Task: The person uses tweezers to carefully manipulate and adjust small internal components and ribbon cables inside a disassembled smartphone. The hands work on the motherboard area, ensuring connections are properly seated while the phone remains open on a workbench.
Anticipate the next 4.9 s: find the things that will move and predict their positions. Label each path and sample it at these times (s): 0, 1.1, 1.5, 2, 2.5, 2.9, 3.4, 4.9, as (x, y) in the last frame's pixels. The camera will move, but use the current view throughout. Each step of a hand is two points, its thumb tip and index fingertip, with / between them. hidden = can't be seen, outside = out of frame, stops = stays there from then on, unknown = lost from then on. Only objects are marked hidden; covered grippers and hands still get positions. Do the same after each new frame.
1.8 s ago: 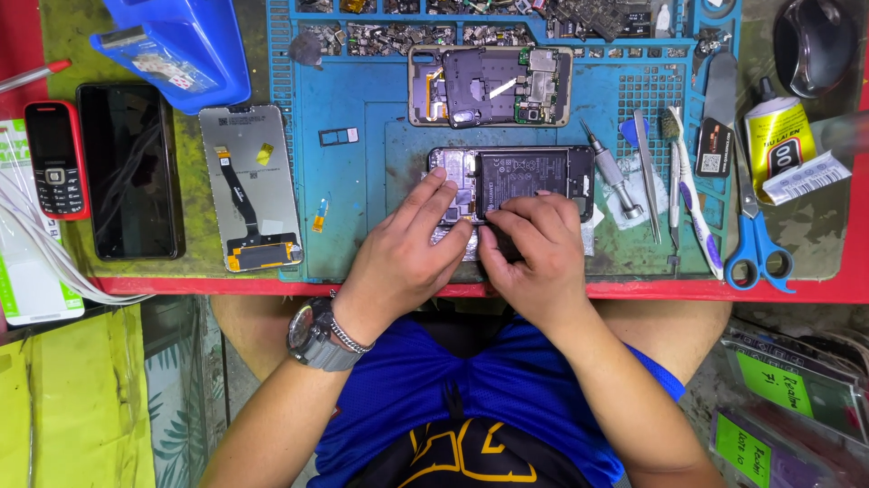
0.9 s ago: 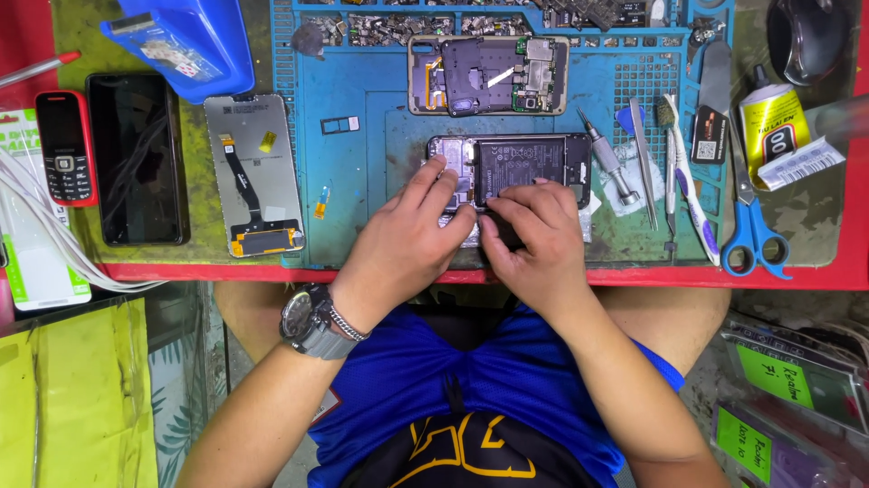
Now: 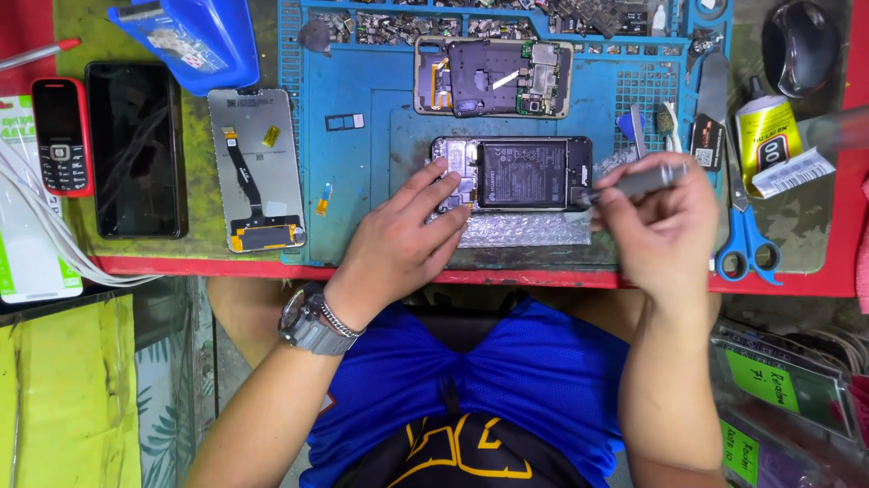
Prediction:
silver precision screwdriver: (644, 180) (598, 150) stops
long metal tweezers: (639, 141) (652, 157) (645, 168) (528, 222) (519, 222) (516, 224) (520, 219) hidden
right hand: (605, 193)/(632, 176) (649, 193)/(669, 193) (642, 200)/(668, 211) (530, 219)/(532, 207) (504, 221)/(517, 216) (505, 219)/(516, 218) (505, 217)/(518, 216) (514, 223)/(493, 210)

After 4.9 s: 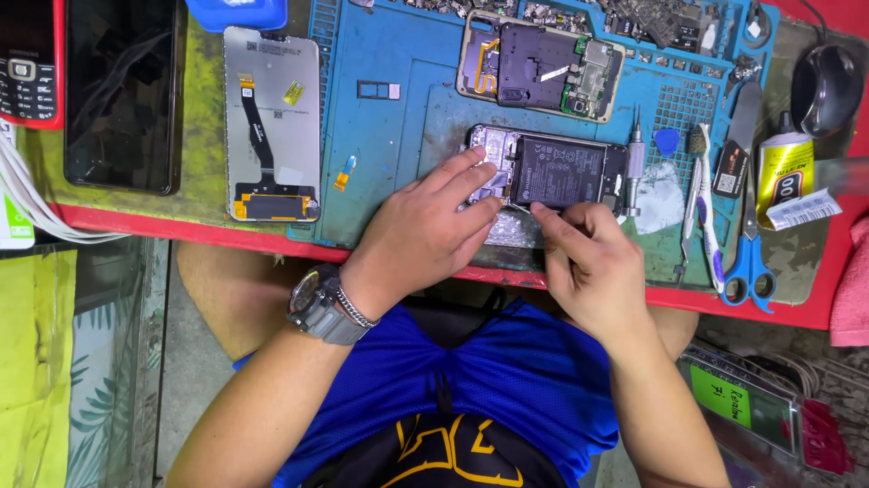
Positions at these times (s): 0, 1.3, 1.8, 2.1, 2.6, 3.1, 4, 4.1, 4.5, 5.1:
left hand: (489, 217)/(499, 205) (498, 211)/(494, 207) (497, 209)/(491, 213) (497, 210)/(491, 214) (508, 211)/(497, 208) stops

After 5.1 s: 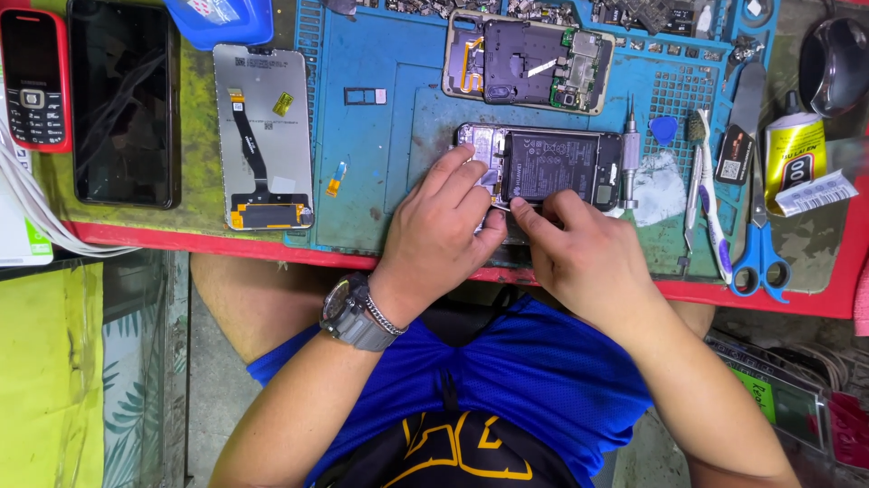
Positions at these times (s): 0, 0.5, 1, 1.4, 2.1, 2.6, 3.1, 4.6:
long metal tweezers: hidden hidden (609, 230) (625, 228) (570, 215) (570, 215) (582, 211) (579, 216)
right hand: (539, 221)/(514, 209) (546, 221)/(513, 207) (613, 232)/(615, 224) (569, 228)/(590, 223) (533, 213)/(547, 207) (530, 212)/(544, 208) (537, 212)/(554, 204) (535, 211)/(551, 211)

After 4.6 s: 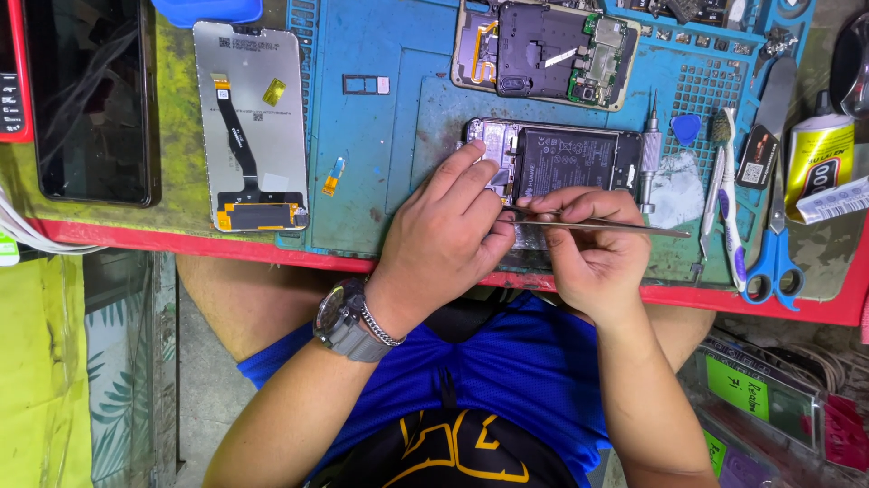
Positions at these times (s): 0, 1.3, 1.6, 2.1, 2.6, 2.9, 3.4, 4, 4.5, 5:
long metal tweezers: (599, 226) (600, 225) (601, 225) (600, 226) (601, 226) (601, 226) (602, 226) (602, 226) (607, 223) (625, 226)
right hand: (550, 218)/(568, 220) (549, 217)/(571, 219) (550, 217)/(571, 219) (551, 217)/(571, 219) (550, 217)/(572, 220) (549, 216)/(571, 218) (551, 218)/(570, 218) (551, 217)/(574, 217) (559, 220)/(585, 215) (568, 212)/(604, 216)

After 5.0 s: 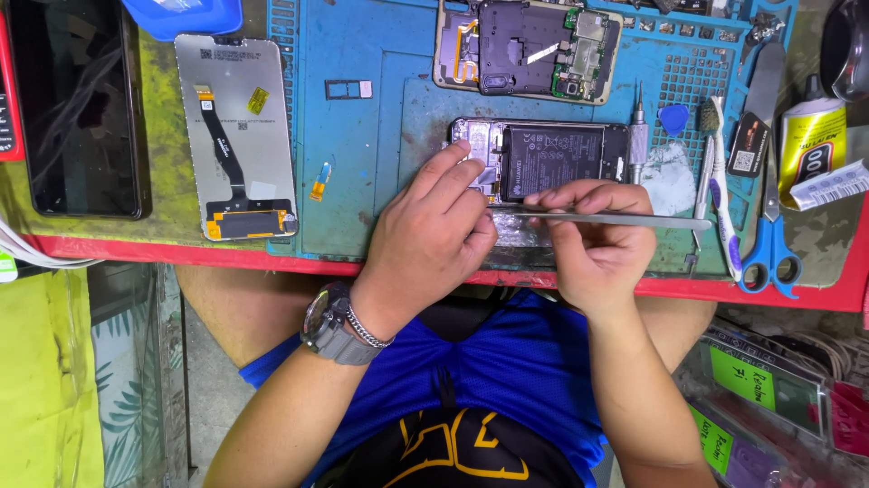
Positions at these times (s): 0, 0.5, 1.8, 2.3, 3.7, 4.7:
long metal tweezers: (611, 220) (568, 215) (587, 223) (588, 222) (623, 226) (608, 221)
right hand: (555, 208)/(589, 210) (542, 216)/(558, 208) (535, 213)/(542, 209) (535, 213)/(543, 210) (570, 213)/(592, 207) (560, 215)/(566, 210)

